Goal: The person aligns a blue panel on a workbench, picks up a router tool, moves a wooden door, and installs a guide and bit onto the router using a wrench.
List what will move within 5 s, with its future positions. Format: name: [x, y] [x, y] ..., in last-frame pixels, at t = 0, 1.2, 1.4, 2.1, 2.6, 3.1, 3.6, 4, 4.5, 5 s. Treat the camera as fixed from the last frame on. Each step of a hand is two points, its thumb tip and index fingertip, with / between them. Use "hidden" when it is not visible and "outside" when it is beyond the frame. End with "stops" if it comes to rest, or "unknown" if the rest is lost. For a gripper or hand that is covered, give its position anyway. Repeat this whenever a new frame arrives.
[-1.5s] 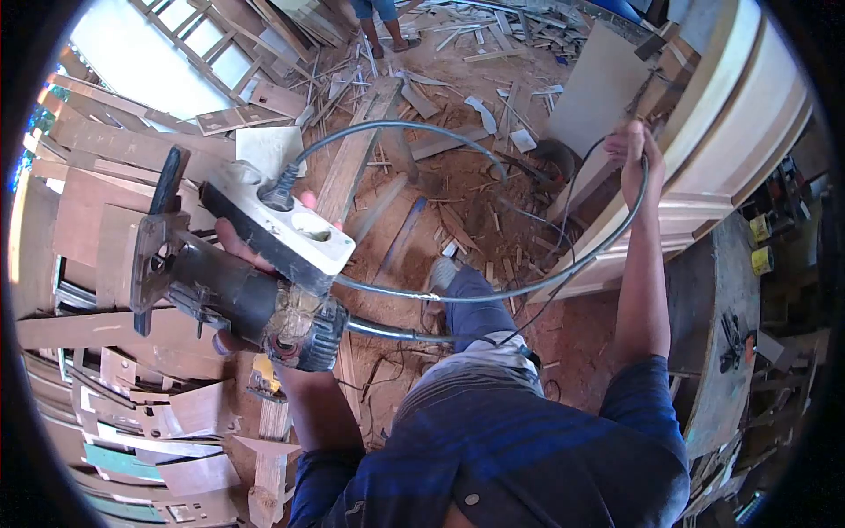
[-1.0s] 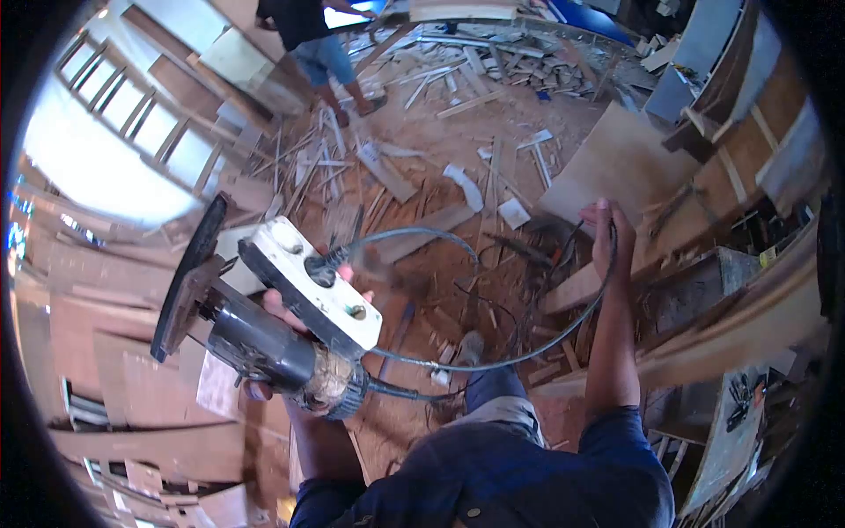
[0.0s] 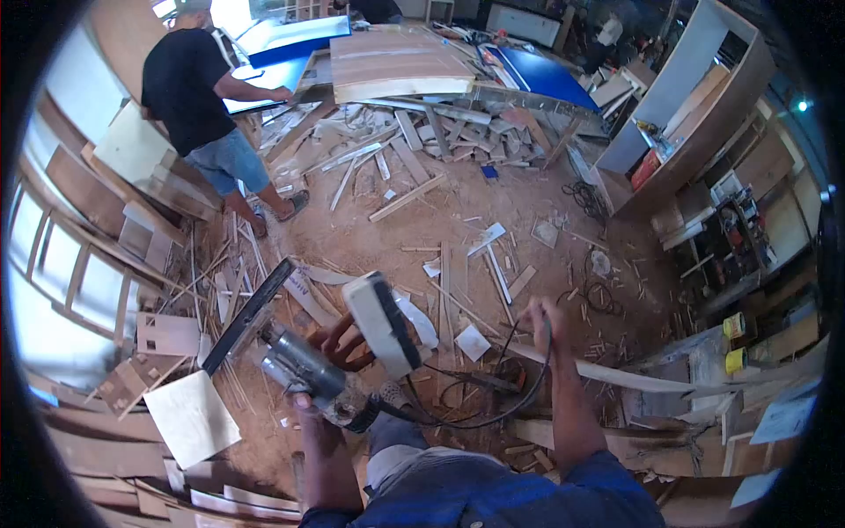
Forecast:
handheld trim router with guide fence and cord: [301, 368] [530, 115] [533, 100] [534, 76] [560, 87] [593, 101] [605, 106] [605, 96] [610, 97] [631, 97]
blue laminate panel: [547, 77] [547, 77] [547, 77] [547, 77] [547, 77] [547, 77] [547, 77] [554, 76] [553, 73] [564, 80]
left hand: [308, 404]/[326, 336] [525, 116]/[535, 131] [530, 96]/[541, 110] [532, 75]/[541, 87] [564, 88]/[561, 94] [585, 106]/[584, 104] [592, 82]/[592, 94] [559, 92]/[560, 103] [560, 91]/[558, 97] [572, 101]/[570, 109]
right hand: [537, 300]/[532, 312] [523, 136]/[523, 146] [536, 121]/[538, 131] [523, 148]/[516, 159] [566, 170]/[575, 174] [593, 100]/[593, 94] [601, 107]/[608, 106] [601, 96]/[608, 96] [608, 100]/[612, 94] [628, 100]/[632, 94]

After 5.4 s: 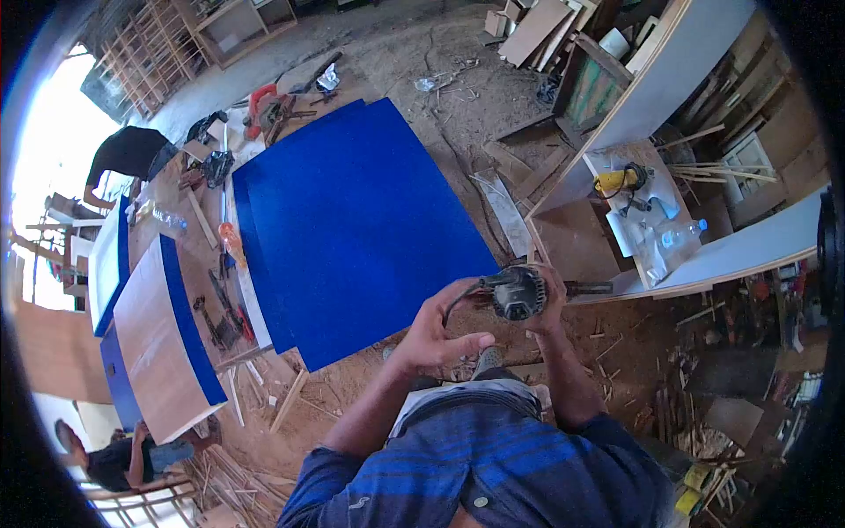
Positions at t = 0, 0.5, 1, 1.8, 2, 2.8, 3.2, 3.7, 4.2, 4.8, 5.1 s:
handheld trim router with guide fence and cord: [526, 290] [567, 250] [567, 264] [602, 277] [611, 292] [433, 376] [352, 431] [321, 472] [309, 497] [322, 498] [332, 489]
left hand: [482, 343]/[483, 280] [414, 311]/[422, 292] [462, 313]/[493, 317] [634, 301]/[600, 239] [650, 318]/[621, 262] [466, 392]/[409, 355] [366, 453]/[316, 416] [331, 495]/[286, 460] [326, 526]/[277, 496] outside/[291, 497] [348, 513]/[290, 484]
right hand: [506, 304]/[532, 269] [594, 262]/[561, 217] [565, 284]/[566, 227] [602, 316]/[614, 268] [586, 351]/[582, 297] [457, 411]/[431, 374] [388, 458]/[365, 424] [359, 494]/[335, 458] [354, 514]/[327, 479] [367, 513]/[339, 478] [371, 508]/[346, 467]

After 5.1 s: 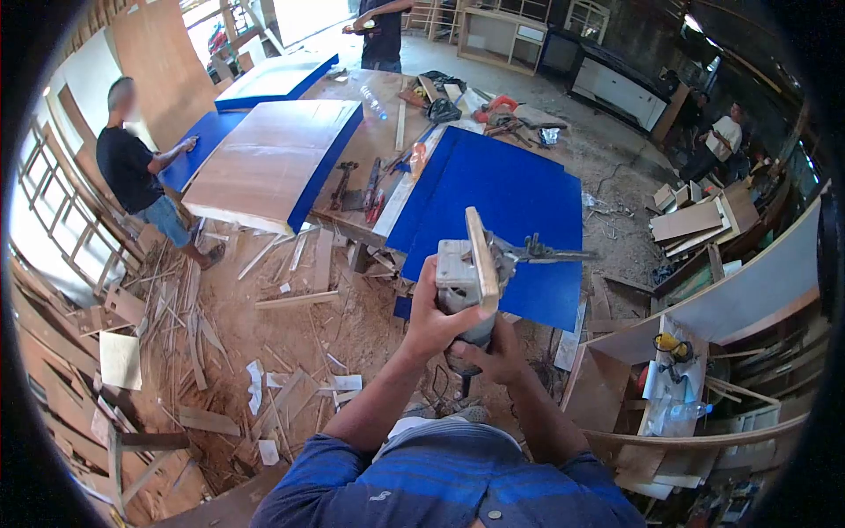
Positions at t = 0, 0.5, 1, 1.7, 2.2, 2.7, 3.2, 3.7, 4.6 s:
handheld trim router with guide fence and cord: [466, 298] [440, 320] [449, 299] [473, 297] [455, 304] [439, 280] [435, 269] [429, 257] [445, 242]
left hand: [488, 309]/[458, 261] [454, 355]/[429, 286] [466, 335]/[435, 274] [493, 332]/[470, 276] [486, 325]/[453, 268] [476, 289]/[420, 227] [481, 273]/[435, 207] [471, 257]/[434, 203] [484, 241]/[452, 193]
right hand: [456, 349]/[464, 308] [504, 303]/[508, 283] [509, 275]/[505, 260] [531, 275]/[517, 262] [535, 255]/[516, 241] [542, 220]/[528, 203] [554, 199]/[540, 180] [541, 192]/[534, 180] [555, 181]/[547, 173]

